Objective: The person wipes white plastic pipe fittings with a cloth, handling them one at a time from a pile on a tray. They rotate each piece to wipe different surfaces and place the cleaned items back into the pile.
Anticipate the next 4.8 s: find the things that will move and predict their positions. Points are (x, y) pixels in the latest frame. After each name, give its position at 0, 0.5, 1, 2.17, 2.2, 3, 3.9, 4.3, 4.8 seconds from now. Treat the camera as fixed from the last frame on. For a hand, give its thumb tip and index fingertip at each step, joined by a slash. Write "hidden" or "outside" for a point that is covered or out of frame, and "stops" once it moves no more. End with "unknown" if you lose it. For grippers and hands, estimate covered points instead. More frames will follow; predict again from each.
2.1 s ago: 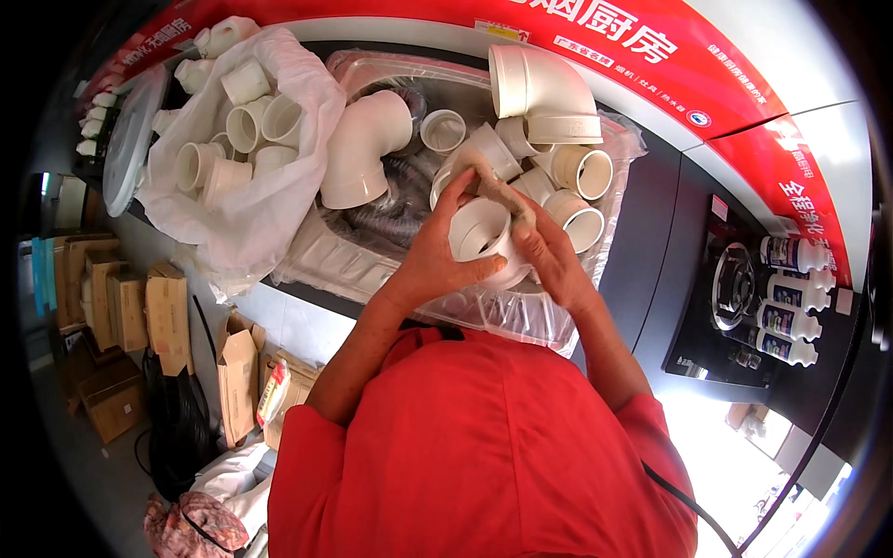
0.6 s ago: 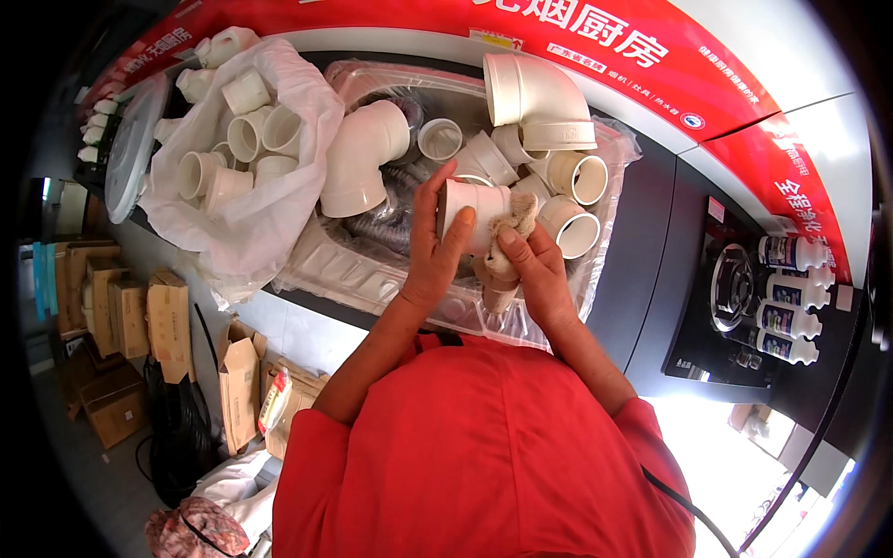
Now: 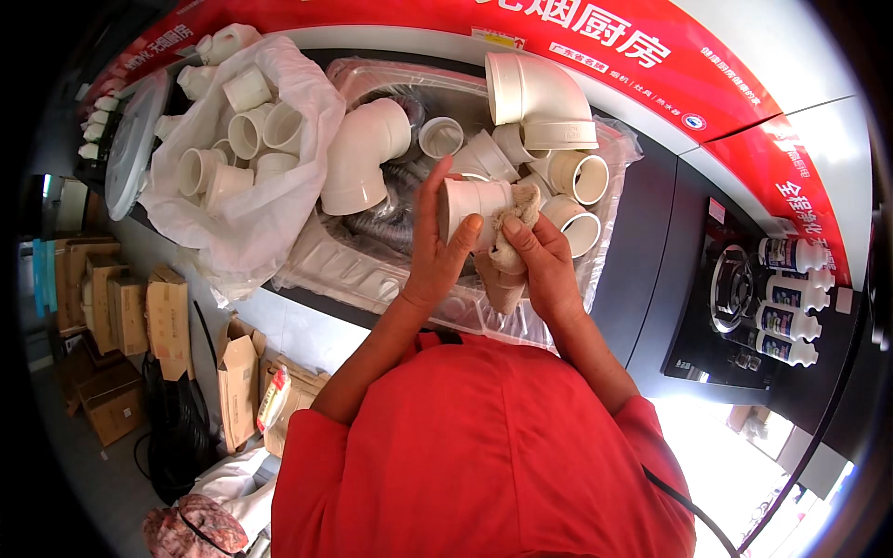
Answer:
beige wiping cloth: (511, 244) (502, 221) (495, 225) (493, 226) (494, 226) (506, 230) stops
left hand: (473, 212)/(451, 164) (458, 199)/(465, 177) (450, 193)/(470, 181) (454, 202)/(459, 178) (453, 204)/(462, 182) (459, 205)/(464, 182) (462, 199)/(458, 166) (466, 211)/(459, 175) (456, 198)/(474, 183)
right hand: (510, 222)/(494, 206) (484, 258)/(492, 231) (475, 265)/(489, 231) (472, 263)/(489, 232) (471, 262)/(490, 230) (484, 262)/(494, 236) (482, 266)/(495, 234) (487, 260)/(498, 234) (491, 265)/(505, 232)

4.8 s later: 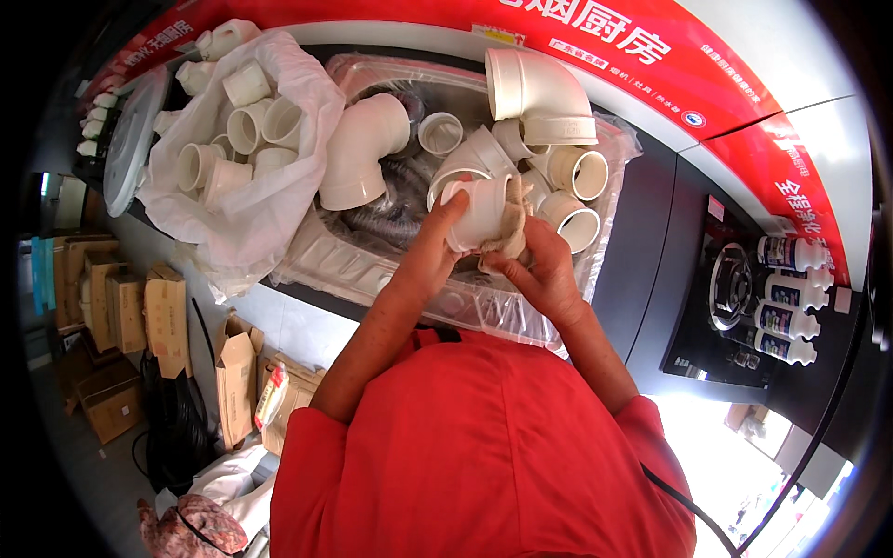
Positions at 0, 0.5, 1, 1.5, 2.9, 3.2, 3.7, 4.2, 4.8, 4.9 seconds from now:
white plastic elbow pipe fitting: (476, 213) (468, 217) (469, 212) (466, 197) (519, 251) (522, 210) (463, 209) (504, 240) (498, 248) (496, 250)
beige wiping cloth: (511, 225) (503, 224) (512, 222) (527, 195) (518, 319) (561, 201) (559, 224) (553, 216) (519, 197) (523, 199)
left hand: (456, 193)/(474, 179) (458, 207)/(477, 179) (477, 212)/(455, 169) (416, 180)/(473, 171) (514, 294)/(524, 205) (489, 227)/(499, 200) (462, 209)/(469, 180) (512, 280)/(495, 193) (509, 282)/(511, 205) (504, 277)/(509, 198)
right hand: (491, 261)/(505, 228) (489, 265)/(497, 233) (497, 254)/(503, 222) (505, 253)/(531, 198) (511, 239)/(503, 221) (544, 212)/(554, 186) (567, 239)/(566, 207) (558, 211)/(567, 182) (523, 250)/(523, 230) (533, 251)/(522, 240)

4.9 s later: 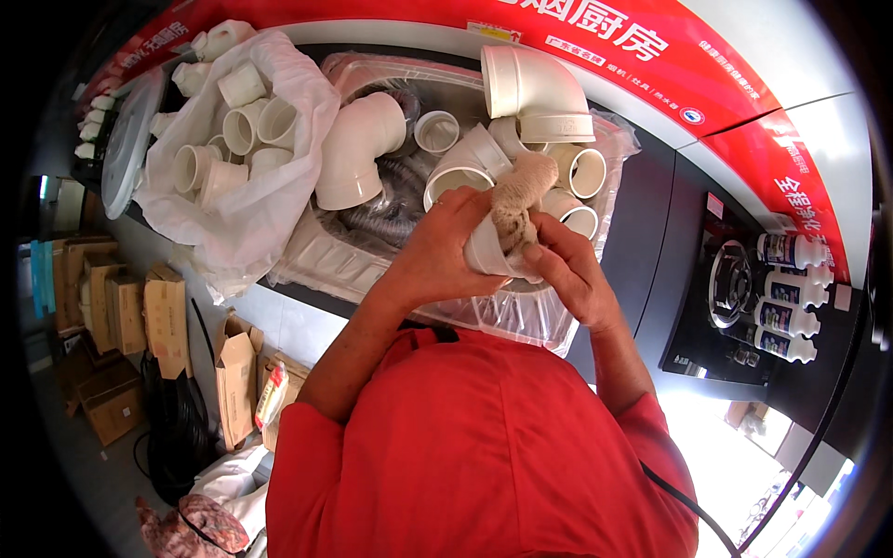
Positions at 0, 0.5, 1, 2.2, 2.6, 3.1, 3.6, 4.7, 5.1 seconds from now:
white plastic elbow pipe fitting: (493, 248) (501, 263) (512, 236) (505, 209) (496, 210) (494, 206) (496, 208) (488, 213) (485, 213)
beige wiping cloth: (519, 197) (544, 249) (514, 294) (552, 245) (529, 256) (495, 273) (512, 253) (543, 240) (486, 279)
left hand: (501, 276)/(505, 196) (495, 300)/(534, 224) (500, 225)/(513, 183) (480, 201)/(489, 186) (473, 198)/(487, 173) (473, 204)/(495, 183) (471, 199)/(489, 184) (477, 202)/(488, 185) (459, 209)/(490, 190)
right hand: (529, 249)/(518, 239) (502, 311)/(482, 284) (515, 279)/(494, 235) (485, 268)/(480, 235) (492, 260)/(482, 209) (545, 216)/(496, 190) (482, 265)/(476, 221) (477, 268)/(468, 235) (498, 253)/(479, 205)

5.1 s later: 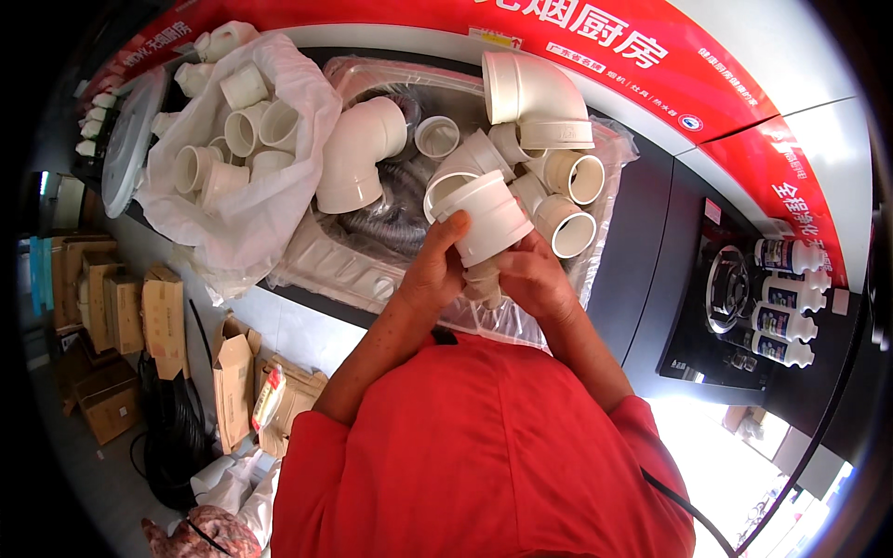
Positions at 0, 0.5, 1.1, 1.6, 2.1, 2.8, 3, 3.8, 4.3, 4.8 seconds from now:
white plastic elbow pipe fitting: (484, 218) (435, 194) (471, 211) (505, 235) (515, 251) (513, 249) (495, 231) (521, 237) (510, 226) (500, 224)
beige wiping cloth: (484, 283) (531, 225) (527, 198) (483, 213) (534, 320) (501, 240) (499, 229) (501, 218) (487, 208) (563, 247)
left hand: (459, 214)/(489, 195) (404, 175)/(431, 165) (459, 197)/(477, 187) (509, 247)/(502, 196) (519, 303)/(514, 187) (519, 294)/(506, 190) (516, 278)/(479, 170) (521, 253)/(506, 193) (520, 241)/(513, 200) (493, 224)/(504, 198)
right hand: (496, 258)/(478, 210) (537, 263)/(534, 231) (495, 256)/(490, 238) (513, 262)/(499, 215) (549, 270)/(521, 246) (507, 289)/(518, 246) (520, 268)/(515, 244) (507, 271)/(516, 233) (496, 259)/(499, 229) (487, 255)/(485, 227)

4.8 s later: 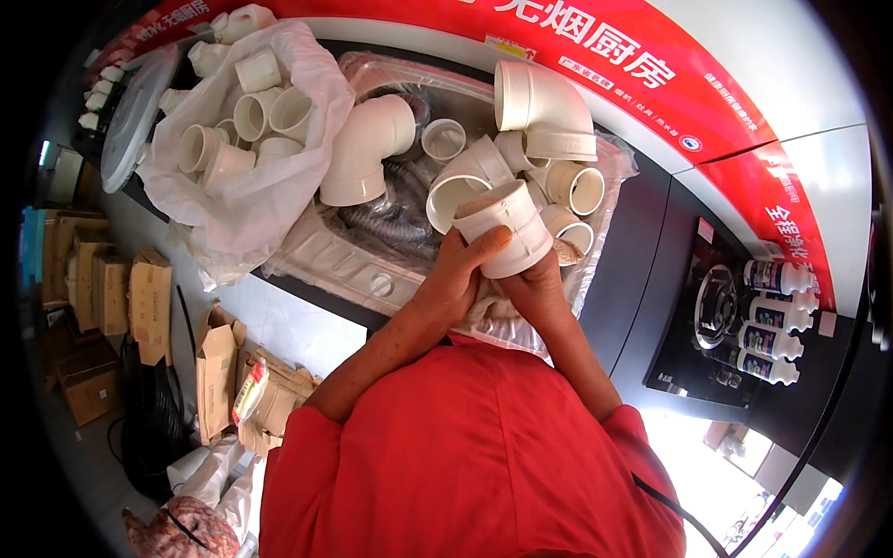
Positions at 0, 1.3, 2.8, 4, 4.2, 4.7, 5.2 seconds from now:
beige wiping cloth: (562, 254) (538, 205) (472, 211) (505, 307) (475, 202) (504, 312) (507, 303)
left hand: (498, 227)/(508, 203) (485, 214)/(496, 199) (498, 242)/(502, 193) (501, 254)/(498, 188) (505, 231)/(489, 187) (497, 252)/(505, 204) (497, 248)/(502, 206)
right hand: (488, 258)/(487, 230) (494, 268)/(488, 236) (503, 286)/(492, 245) (529, 262)/(500, 233) (479, 282)/(478, 246) (524, 279)/(500, 246) (530, 257)/(502, 230)

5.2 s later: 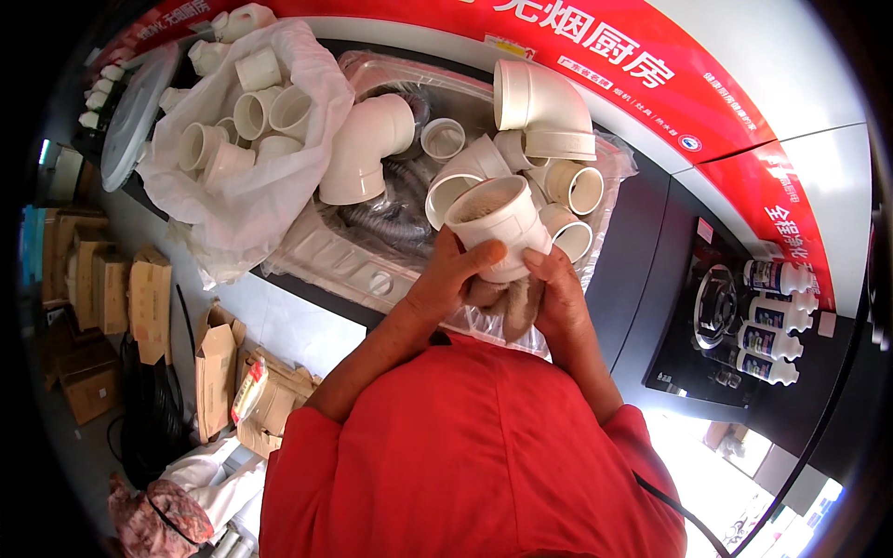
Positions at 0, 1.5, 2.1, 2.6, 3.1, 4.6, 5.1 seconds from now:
white plastic elbow pipe fitting: (500, 227) (480, 207) (483, 217) (490, 217) (492, 265) (487, 220) (478, 223)
beige wiping cloth: (508, 301) (531, 224) (565, 224) (583, 200) (495, 212) (555, 210) (563, 201)
left hand: (498, 246)/(503, 204) (510, 242)/(470, 171) (491, 249)/(471, 175) (498, 252)/(482, 176) (505, 289)/(503, 210) (492, 252)/(483, 181) (480, 254)/(471, 185)
right hand: (531, 255)/(503, 228) (543, 267)/(548, 226) (594, 233)/(593, 216) (604, 213)/(613, 193) (508, 252)/(514, 200) (573, 215)/(581, 203) (596, 208)/(602, 192)

